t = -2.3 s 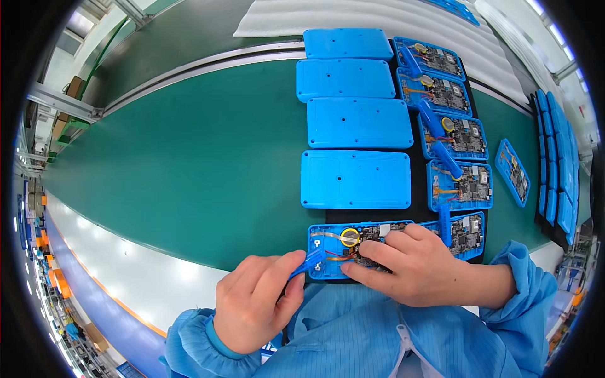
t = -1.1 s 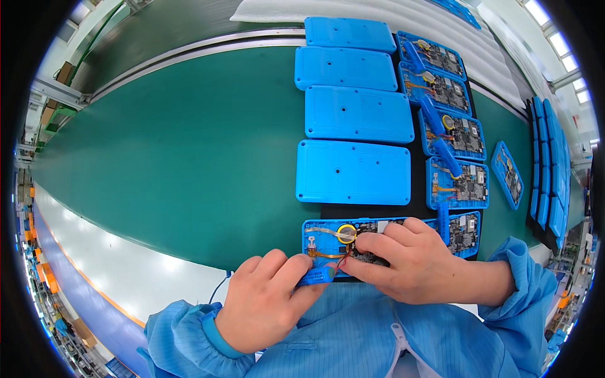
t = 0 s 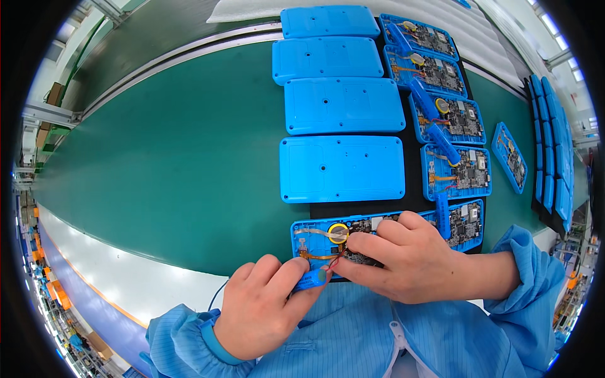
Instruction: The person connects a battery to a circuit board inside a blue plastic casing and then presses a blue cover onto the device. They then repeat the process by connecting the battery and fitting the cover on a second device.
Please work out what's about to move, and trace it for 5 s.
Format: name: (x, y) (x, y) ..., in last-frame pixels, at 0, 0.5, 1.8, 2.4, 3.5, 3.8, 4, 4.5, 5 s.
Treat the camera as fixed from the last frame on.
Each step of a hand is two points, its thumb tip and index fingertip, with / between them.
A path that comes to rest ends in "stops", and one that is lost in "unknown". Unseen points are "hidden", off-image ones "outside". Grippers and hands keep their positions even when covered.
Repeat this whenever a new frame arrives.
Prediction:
blue cylindrical battery: (310, 280) (304, 277) (304, 260) (309, 250) (302, 246) (302, 244) (306, 242) (315, 250) (313, 247)
small black pry tool: hidden (383, 270) (352, 278) (345, 277) (369, 291) (373, 296) (377, 292) (363, 284) (348, 272)
left hand: (306, 290)/(320, 278) (294, 290)/(307, 260) (303, 280)/(303, 247) (299, 281)/(315, 265) (295, 273)/(298, 253) (301, 269)/(300, 246) (304, 267)/(303, 245) (305, 278)/(318, 265) (303, 273)/(322, 265)
right hand: (361, 270)/(341, 267) (366, 268)/(345, 259) (334, 271)/(338, 265) (334, 268)/(345, 263) (346, 275)/(344, 259) (355, 270)/(338, 265) (356, 267)/(340, 262) (348, 270)/(345, 263) (341, 264)/(345, 258)

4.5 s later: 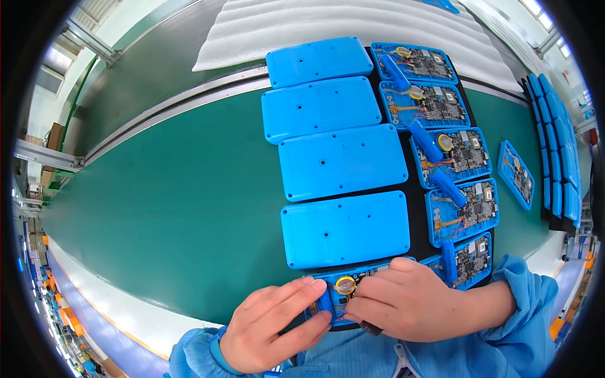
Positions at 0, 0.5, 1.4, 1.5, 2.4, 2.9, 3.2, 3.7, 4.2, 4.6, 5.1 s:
small black pry tool: (372, 328) (357, 319) hidden hidden hidden hidden hidden (362, 294) (359, 293) (357, 292) (379, 283)
left hand: (317, 324)/(327, 315) (314, 321)/(331, 315) (310, 322)/(337, 310) (312, 319)/(334, 310) (311, 319)/(327, 304) (308, 319)/(325, 305) (307, 317)/(326, 305) (324, 323)/(324, 302) (324, 325)/(327, 303) (319, 318)/(331, 302) (323, 321)/(338, 297)
right hand: (357, 316)/(354, 311) (350, 310)/(353, 306) (384, 318)/(359, 305) (381, 316)/(357, 303) (375, 315)/(345, 297) (376, 316)/(341, 300) (353, 317)/(372, 299) (360, 306)/(369, 294) (357, 304)/(369, 295) (356, 304)/(367, 295) (386, 292)/(392, 285)

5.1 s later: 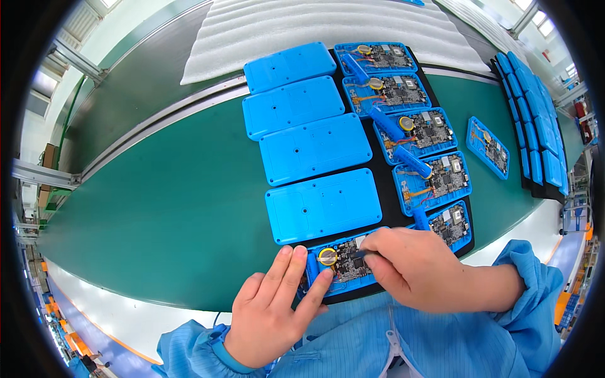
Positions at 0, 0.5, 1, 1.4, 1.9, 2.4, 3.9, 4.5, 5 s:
blue plastic cover: hidden hidden hidden hidden outside outside outside (372, 338) (357, 302)
small black pry tool: (361, 254) (338, 274) (346, 288) hidden hidden hidden (453, 263) hidden hidden
left hand: (316, 298)/(327, 272) (315, 297)/(316, 280) (307, 296)/(314, 281) (310, 295)/(314, 280) (317, 302)/(316, 282) (312, 313)/(311, 293) (347, 314)/(360, 282) (257, 295)/(237, 271) (325, 293)/(314, 250)
right hand: (368, 262)/(373, 255) (335, 281)/(342, 269) (346, 285)/(340, 275) (358, 282)/(339, 279) (344, 216)/(329, 207) (382, 4)/(382, 2) (428, 320)/(393, 227) (386, 288)/(361, 235) (384, 285)/(360, 236)

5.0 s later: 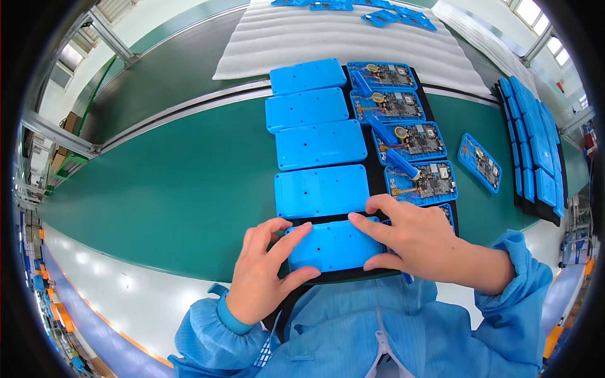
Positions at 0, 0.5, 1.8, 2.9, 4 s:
blue casing with circuit board: hidden hidden (326, 269) (315, 279) (329, 261)
blue plastic cover: (335, 246) (352, 245) (340, 271) (262, 271) (334, 249)
left hand: (315, 274)/(310, 231) (309, 272)/(301, 226) (304, 288)/(305, 262) (309, 292)/(306, 265) (311, 284)/(304, 249)
right hand: (370, 274)/(351, 223) (369, 268)/(372, 216) (360, 277)/(359, 256) (323, 292)/(315, 269) (369, 261)/(362, 235)

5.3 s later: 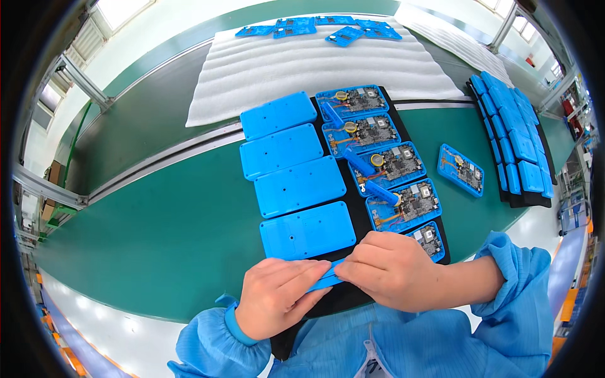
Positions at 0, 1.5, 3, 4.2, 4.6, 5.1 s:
blue plastic cover: (331, 272) (326, 275) (383, 204) hidden hidden hidden
small black pry tool: hidden hidden (392, 86) (359, 115) (357, 114) (358, 119)
left hand: (324, 290)/(325, 267) (327, 300)/(333, 282) (157, 72)/(161, 59) (329, 119)/(330, 114) (333, 122)/(337, 120) (340, 153)/(319, 112)
right hand: (350, 281)/(342, 273) (362, 284)/(359, 268) (383, 99)/(385, 84) (345, 113)/(347, 108) (347, 114)/(348, 108) (348, 121)/(348, 117)

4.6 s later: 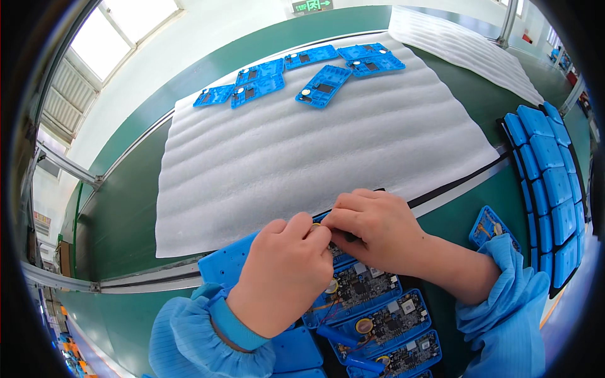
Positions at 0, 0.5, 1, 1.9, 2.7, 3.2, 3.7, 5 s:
small black pry tool: (346, 235) (347, 246) (350, 247) (356, 249) (341, 253) hidden hidden hidden
blue cylindrical battery: (305, 276) (307, 274) (290, 253) (294, 256) (294, 256) (294, 257) (294, 254) (306, 248)
left hand: (310, 258)/(316, 255) (322, 298)/(289, 250) (286, 274)/(300, 231) (291, 270)/(295, 244) (296, 286)/(313, 263) (296, 289)/(313, 266) (297, 281)/(318, 263) (307, 271)/(304, 258)
right hand: (332, 236)/(332, 228) (333, 250)/(332, 246) (331, 251)/(327, 244) (337, 250)/(330, 248) (331, 255)/(333, 253) (338, 261)/(332, 259) (345, 263)/(334, 258) (341, 257)/(330, 256)

